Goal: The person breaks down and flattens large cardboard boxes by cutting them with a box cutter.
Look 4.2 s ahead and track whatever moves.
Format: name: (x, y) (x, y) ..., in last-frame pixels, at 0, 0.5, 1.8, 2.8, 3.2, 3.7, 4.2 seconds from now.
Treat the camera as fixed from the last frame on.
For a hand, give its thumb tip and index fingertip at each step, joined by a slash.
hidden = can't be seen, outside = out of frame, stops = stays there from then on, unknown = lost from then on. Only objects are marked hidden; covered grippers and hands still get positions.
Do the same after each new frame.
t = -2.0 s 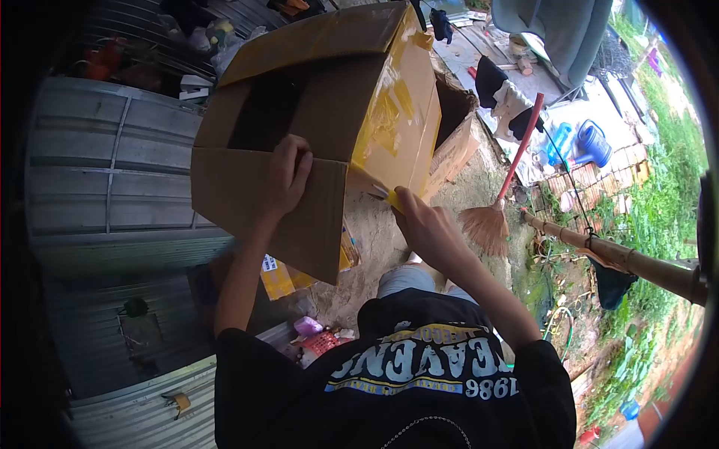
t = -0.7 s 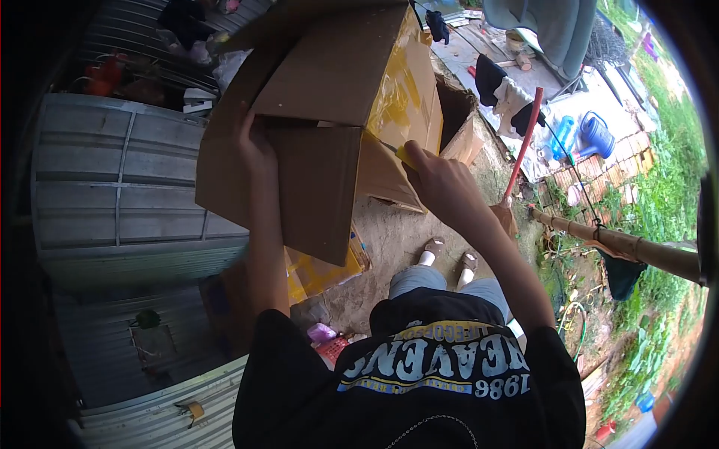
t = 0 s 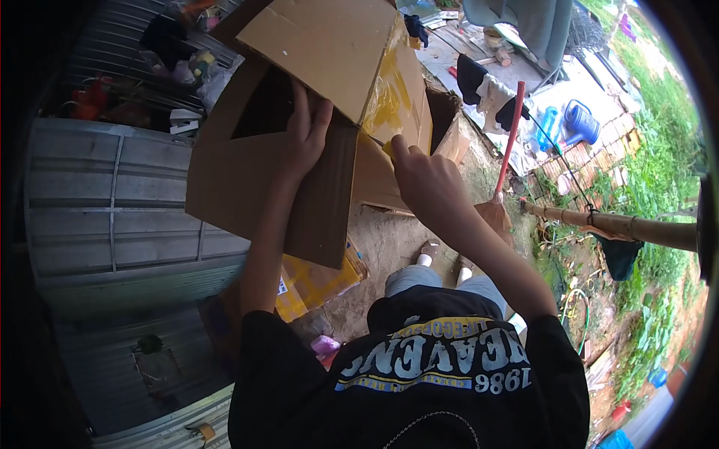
large cardboard box with yellow tape: (320, 123) (319, 127) (342, 119) (358, 113) (355, 115) (356, 115) (344, 119)
yellow box cutter: (389, 147) (373, 147) (391, 163) (415, 160) (417, 161) (410, 157) (397, 152)
left hand: (331, 101)/(294, 67) (335, 121)/(309, 87) (342, 89)/(331, 87) (362, 87)/(360, 86) (358, 89)/(354, 86) (363, 89)/(358, 85) (368, 103)/(358, 96)
right hand: (408, 169)/(409, 157) (387, 170)/(388, 160) (419, 201)/(420, 188) (434, 197)/(438, 176) (436, 199)/(439, 174) (428, 188)/(432, 173) (424, 187)/(425, 177)

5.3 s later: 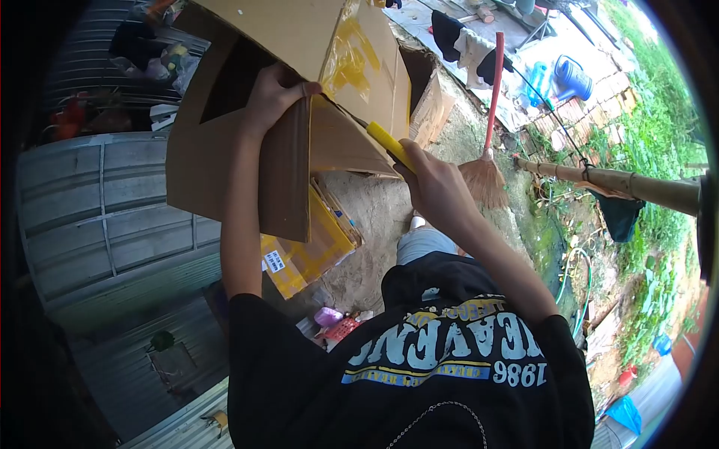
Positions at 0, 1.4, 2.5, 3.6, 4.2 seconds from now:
large cardboard box with yellow tape: (294, 95) (286, 100) (281, 108) (276, 118) (281, 120)
yellow box cutter: (383, 139) (367, 119) (377, 131) (365, 136) (384, 130)
left hand: (321, 82)/(316, 71) (325, 62)/(319, 59) (318, 55)/(309, 76) (302, 59)/(297, 79) (322, 38)/(313, 63)
right hand: (403, 167)/(406, 149) (385, 145)/(396, 141) (393, 157)/(399, 146) (376, 157)/(385, 152) (395, 148)/(403, 142)

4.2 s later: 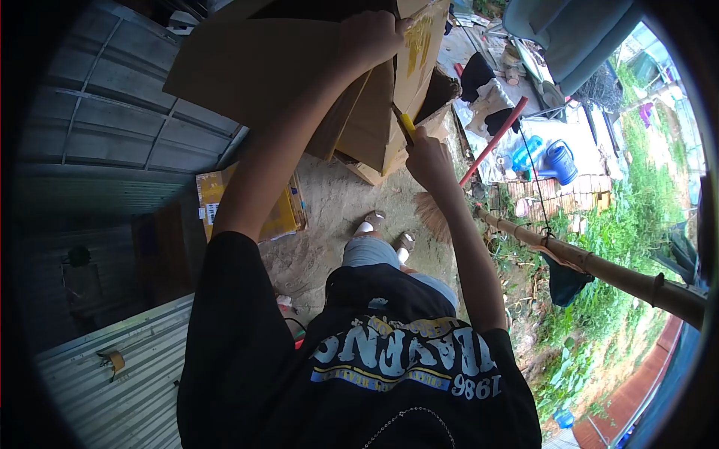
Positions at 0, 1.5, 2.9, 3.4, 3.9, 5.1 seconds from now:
large cardboard box with yellow tape: (326, 67) (328, 76) (300, 21) (264, 44) (246, 84) (295, 101)
yellow box cutter: (407, 125) (380, 142) (397, 45) (447, 40) (475, 13) (359, 203)
left hand: (409, 22)/(384, 36) (381, 14)/(364, 26) (372, 68)/(364, 51) (184, 89)/(215, 65) (124, 129)/(132, 119) (306, 89)/(342, 76)
right hand: (409, 144)/(417, 143) (384, 160)/(388, 159) (376, 65)/(402, 54) (417, 56)/(441, 42) (436, 27)/(465, 4) (355, 212)/(360, 219)

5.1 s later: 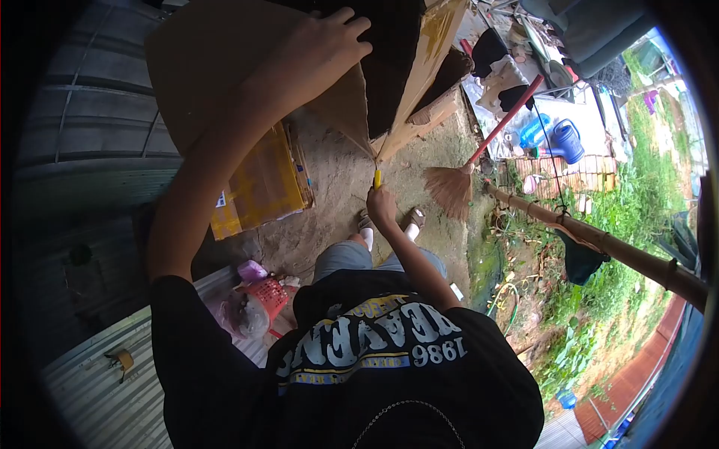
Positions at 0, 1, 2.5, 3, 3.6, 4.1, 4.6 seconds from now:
large cardboard box with yellow tape: (326, 62) (300, 74) (181, 102) (167, 49) outside (275, 12) (281, 22)
yellow box cutter: (377, 177) (363, 167) (384, 67) outside outside outside outside
left hand: (339, 49)/(381, 37) (308, 47)/(303, 41) (120, 314)/(116, 311) (103, 250)/(90, 247) outside outside (288, 45)/(285, 13)
right hand: (373, 187)/(378, 194) (361, 182)/(359, 189) (364, 68)/(371, 70) outside outside outside outside

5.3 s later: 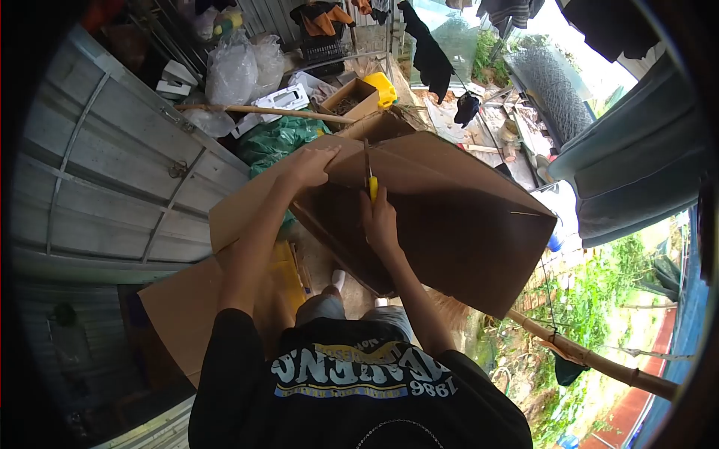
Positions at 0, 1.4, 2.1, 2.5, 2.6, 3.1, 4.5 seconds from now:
large cardboard box with yellow tape: (382, 219) (347, 151) (340, 150) (336, 151) (334, 152) (326, 150) (317, 158)
yellow box cutter: (372, 186) (300, 108) (295, 124) (298, 143) (297, 138) (302, 153) (312, 164)
left hand: (321, 171)/(337, 143) (268, 124)/(260, 120) (260, 125)/(251, 123) (256, 129)/(250, 125) (256, 132)/(249, 127) stops
right hand: (362, 197)/(371, 193) (294, 119)/(306, 122) (291, 138)/(302, 140) (291, 147)/(302, 149) (291, 146)/(301, 148) (296, 158)/(305, 161) (305, 170)/(314, 175)

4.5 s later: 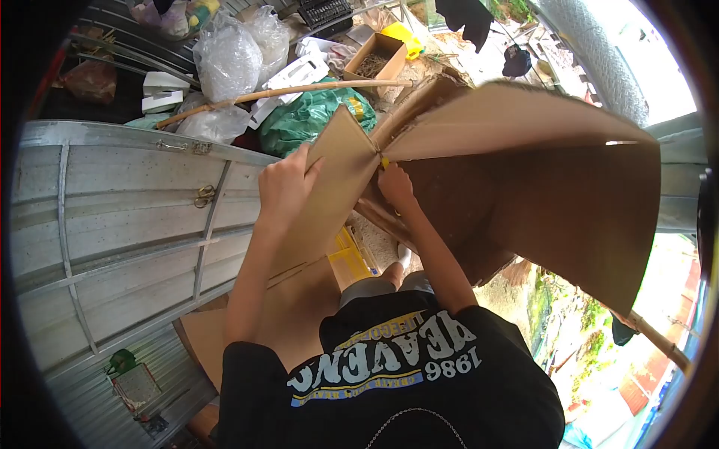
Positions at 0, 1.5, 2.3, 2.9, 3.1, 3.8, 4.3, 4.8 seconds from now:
large cardboard box with yellow tape: (433, 185) (405, 281) (434, 385) (415, 394) (409, 379) (397, 353) (377, 406) (314, 433)
yellow box cutter: (385, 163) (520, 243) (598, 241) (408, 276) (398, 267) (433, 274) (412, 294) (406, 276)
left hand: (323, 162)/(307, 149) (234, 399)/(220, 391) (340, 448)/(325, 447) outside outside outside outside outside
right hand: (379, 172)/(391, 174) (512, 242)/(520, 226) (580, 244)/(588, 238) (398, 282)/(405, 273) (393, 271)/(397, 260) (425, 274)/(427, 263) (406, 298)/(408, 284) (398, 284)/(408, 277)

